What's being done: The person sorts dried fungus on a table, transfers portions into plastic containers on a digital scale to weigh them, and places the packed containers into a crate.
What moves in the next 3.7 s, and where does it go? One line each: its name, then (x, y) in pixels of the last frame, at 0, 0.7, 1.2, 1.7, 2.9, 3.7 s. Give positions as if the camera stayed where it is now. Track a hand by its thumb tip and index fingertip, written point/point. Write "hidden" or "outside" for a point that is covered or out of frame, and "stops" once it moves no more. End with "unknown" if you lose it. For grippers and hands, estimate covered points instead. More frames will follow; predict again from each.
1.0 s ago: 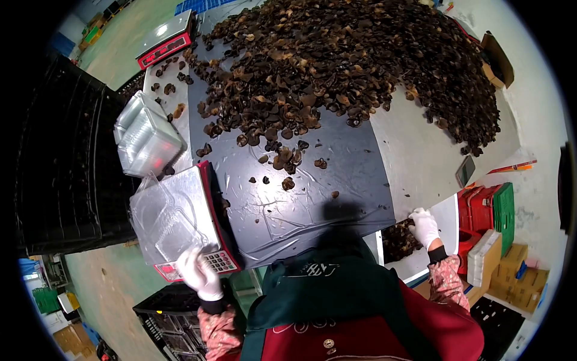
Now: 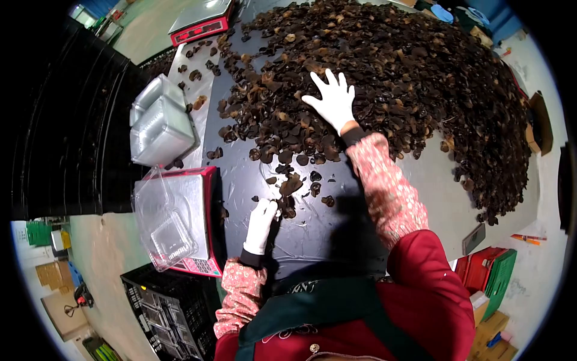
left hand: (275, 203)/(276, 211) (279, 210)/(279, 211) (263, 148)/(268, 148) (276, 103)/(271, 98) (372, 214)/(371, 206) (292, 197)/(290, 176)
right hand: (305, 98)/(314, 75) (312, 205)/(309, 177) (334, 186)/(328, 194) (339, 178)/(330, 187) (423, 300)/(425, 297) (333, 169)/(318, 148)

